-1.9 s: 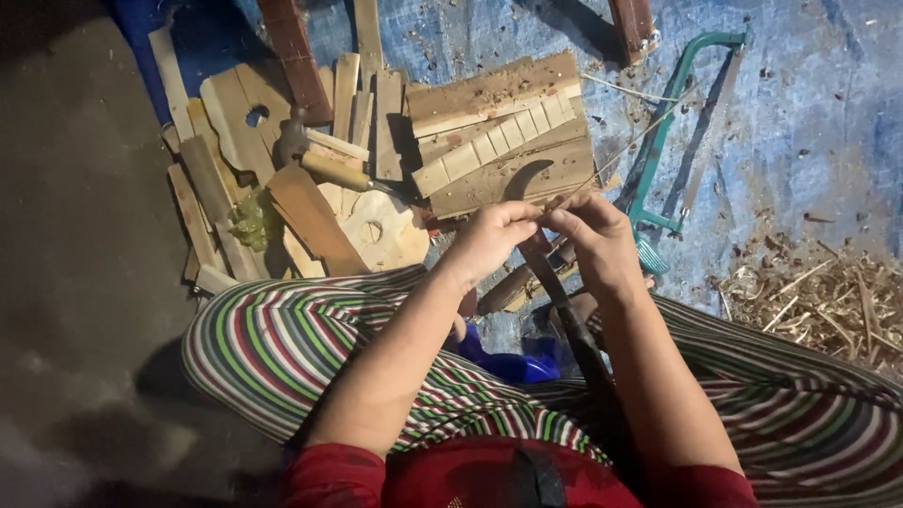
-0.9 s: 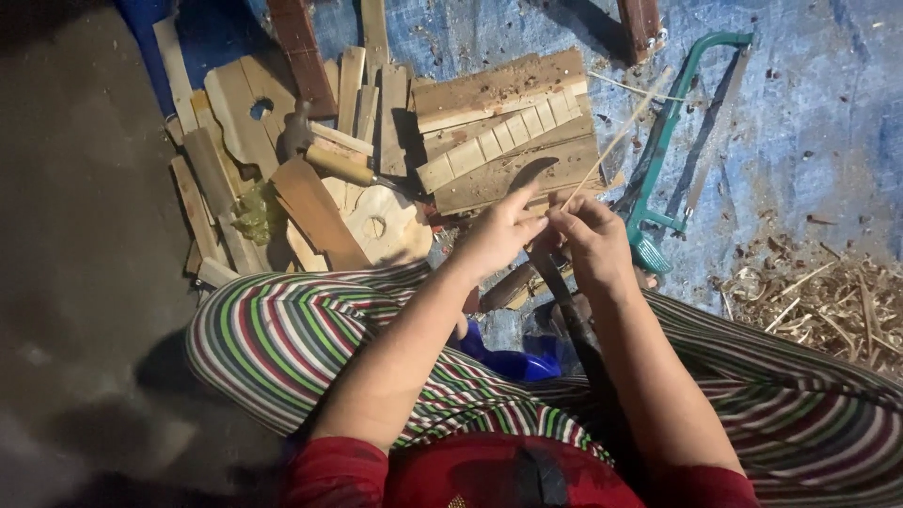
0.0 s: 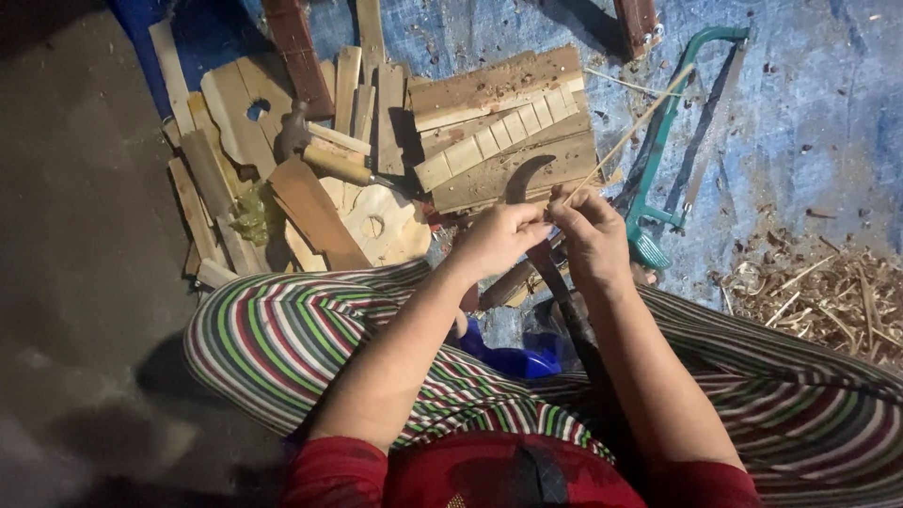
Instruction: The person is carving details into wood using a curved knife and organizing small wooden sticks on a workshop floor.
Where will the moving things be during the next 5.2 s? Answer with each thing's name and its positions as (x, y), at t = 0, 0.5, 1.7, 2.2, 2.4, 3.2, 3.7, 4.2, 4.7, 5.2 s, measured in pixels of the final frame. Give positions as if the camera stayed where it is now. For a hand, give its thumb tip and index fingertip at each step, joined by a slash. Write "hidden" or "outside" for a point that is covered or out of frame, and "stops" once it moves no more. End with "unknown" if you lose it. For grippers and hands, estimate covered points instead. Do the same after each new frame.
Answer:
curved knife with long dark handle: (559, 291) (562, 290) (565, 278) (562, 272) (563, 274) (576, 269) (550, 297) (585, 283) (592, 277) (591, 275)
thin bamboo stick pieces: (618, 147) (584, 161) (609, 154) (618, 164) (611, 165) (563, 181) (550, 173) (533, 171) (557, 188) (559, 186)
left hand: (544, 228)/(549, 228) (533, 215)/(541, 221) (503, 213)/(513, 218) (501, 215)/(512, 220) (501, 214)/(510, 221) (496, 189)/(502, 193) (523, 199)/(530, 203) (511, 195)/(517, 201) (519, 207)/(524, 214) (517, 209)/(522, 212)
right hand: (548, 209)/(559, 217) (536, 248)/(544, 204) (555, 220)/(547, 171) (549, 225)/(544, 179) (544, 225)/(540, 183) (574, 189)/(571, 208) (545, 230)/(515, 250) (586, 209)/(553, 216) (597, 196)/(567, 205) (589, 196)/(569, 211)

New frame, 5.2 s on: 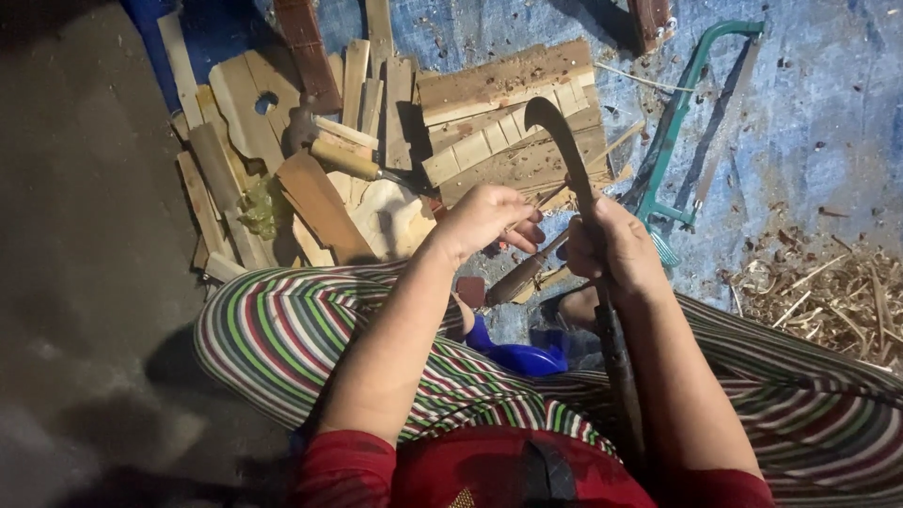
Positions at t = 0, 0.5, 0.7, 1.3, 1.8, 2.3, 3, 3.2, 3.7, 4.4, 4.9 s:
curved knife with long dark handle: (600, 275) (596, 276) (582, 281) (574, 285) (566, 275) (566, 276) (558, 285) (605, 275) (588, 273) (564, 282) (602, 265)
thin bamboo stick pieces: (567, 183) (564, 188) (570, 178) (579, 178) (568, 180) (568, 178) (513, 220) (516, 184) (522, 191) (533, 180) (539, 196)
left hand: (524, 207)/(529, 210) (521, 206)/(527, 211) (512, 205)/(518, 208) (509, 207)/(513, 216) (502, 210)/(511, 217) (500, 207)/(508, 217) (509, 213)/(513, 225) (516, 195)/(527, 203) (525, 198)/(534, 201) (513, 204)/(513, 209) (523, 212)/(522, 215)
right hand: (598, 194)/(578, 210) (597, 201)/(580, 214) (576, 210)/(550, 179) (560, 218)/(547, 178) (551, 224)/(544, 181) (548, 217)/(541, 174) (528, 226)/(524, 210) (589, 191)/(585, 201) (583, 177)/(572, 199) (541, 196)/(540, 236) (610, 175)/(578, 178)

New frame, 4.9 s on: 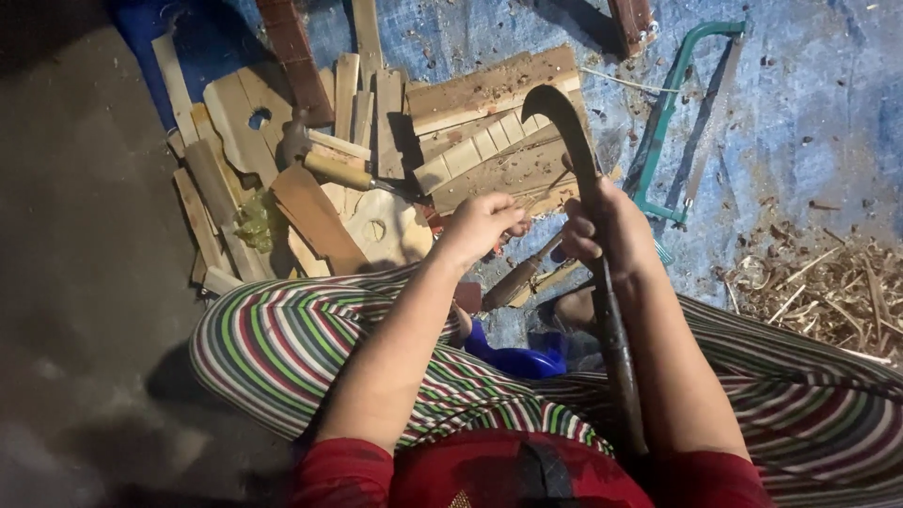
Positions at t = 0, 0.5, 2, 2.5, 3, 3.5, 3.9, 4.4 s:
curved knife with long dark handle: (600, 262) (592, 262) (562, 276) (563, 276) (561, 273) (591, 270) (584, 271) (563, 287)
thin bamboo stick pieces: (536, 196) (530, 194) (526, 183) (524, 184) (524, 185) (518, 190) (514, 180) (515, 203)
left hand: (521, 213)/(521, 215) (517, 198)/(517, 194) (496, 198)/(499, 211) (496, 191)/(495, 200) (492, 200)/(494, 204) (516, 200)/(518, 220) (509, 187)/(518, 190) (511, 201)/(513, 196)
right hand: (604, 173)/(573, 177) (601, 174)/(556, 157) (540, 206)/(534, 162) (540, 206)/(534, 162) (534, 211)/(531, 168) (546, 202)/(547, 176) (581, 180)/(560, 199) (555, 213)/(526, 232)

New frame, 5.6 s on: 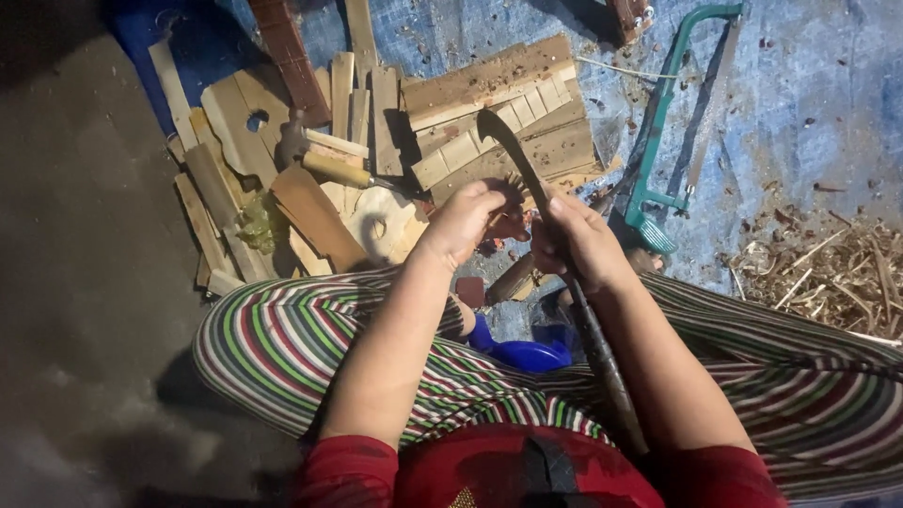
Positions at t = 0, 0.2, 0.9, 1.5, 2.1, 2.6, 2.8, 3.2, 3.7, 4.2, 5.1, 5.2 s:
left hand: (512, 189)/(514, 188) (504, 192)/(508, 191) (519, 188)/(522, 197) (514, 194)/(518, 205) (504, 192)/(500, 199) (497, 198)/(496, 200) (495, 198)/(493, 202) (504, 196)/(497, 203) (501, 198)/(498, 204) (497, 198)/(494, 203) (504, 198)/(499, 203) (510, 197)/(508, 201)
right hand: (554, 199)/(534, 188) (567, 190)/(551, 192) (576, 183)/(575, 204) (569, 191)/(566, 207) (552, 198)/(538, 167) (541, 205)/(527, 177) (540, 205)/(527, 175) (547, 203)/(527, 179) (537, 215)/(525, 167) (527, 216)/(522, 165) (523, 216)/(534, 165) (524, 210)/(533, 166)

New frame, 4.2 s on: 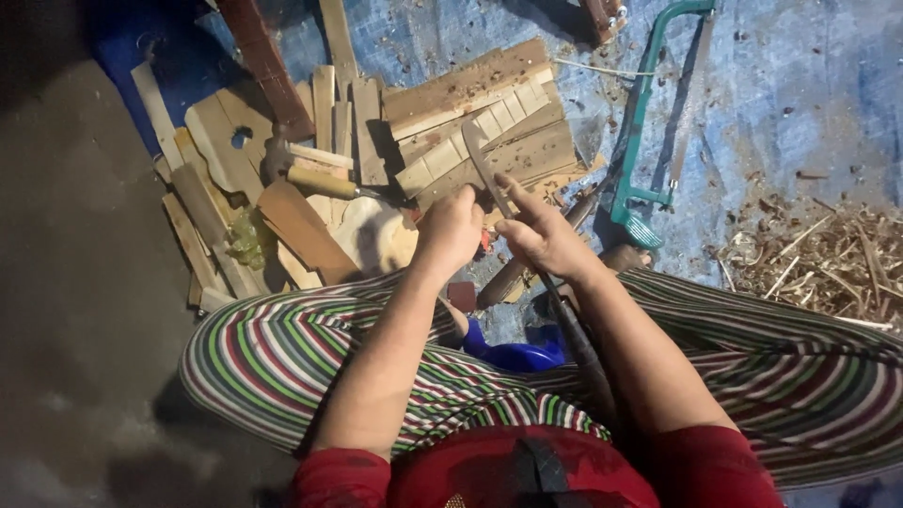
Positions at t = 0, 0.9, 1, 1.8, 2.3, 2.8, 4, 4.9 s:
curved knife with long dark handle: (545, 275) (549, 278) (550, 279) (617, 263) (621, 264) (791, 182) hidden hidden
thin bamboo stick pieces: hidden hidden hidden (516, 202) (478, 209) (462, 206) (475, 183) (442, 150)
left hand: (473, 208)/(472, 213) (481, 207)/(477, 213) (486, 207)/(485, 211) (516, 209)/(527, 202) (481, 210)/(494, 203) (440, 195)/(461, 203) (477, 191)/(495, 202) (446, 162)/(462, 161)
right hand: (502, 225)/(495, 176) (498, 226)/(508, 175) (499, 219)/(506, 176) (584, 209)/(617, 174) (608, 291)/(635, 252) (783, 205)/(805, 156) outside outside

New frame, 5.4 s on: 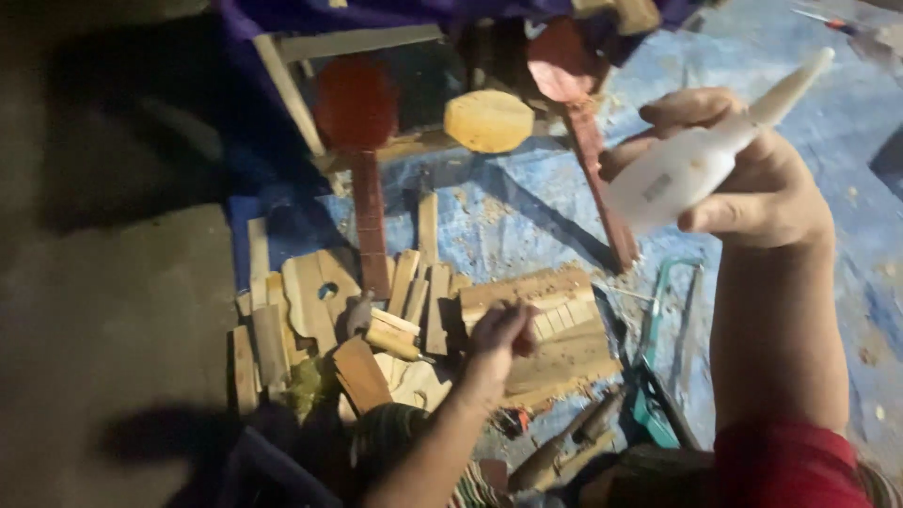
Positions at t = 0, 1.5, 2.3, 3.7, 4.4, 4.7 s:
thin bamboo stick pieces: hidden (510, 319) (499, 308) (496, 294) stops
small white glue bottle: (691, 162) (525, 332) hidden (525, 319) stops
left hand: (522, 306)/(534, 315) (524, 305)/(526, 313) (505, 309)/(507, 303) (506, 295)/(511, 288) stops
right hand: (683, 228)/(657, 112) (513, 346)/(530, 315) (510, 332)/(517, 324) (550, 291)/(551, 285) (553, 289)/(554, 269) (551, 295)/(538, 262)

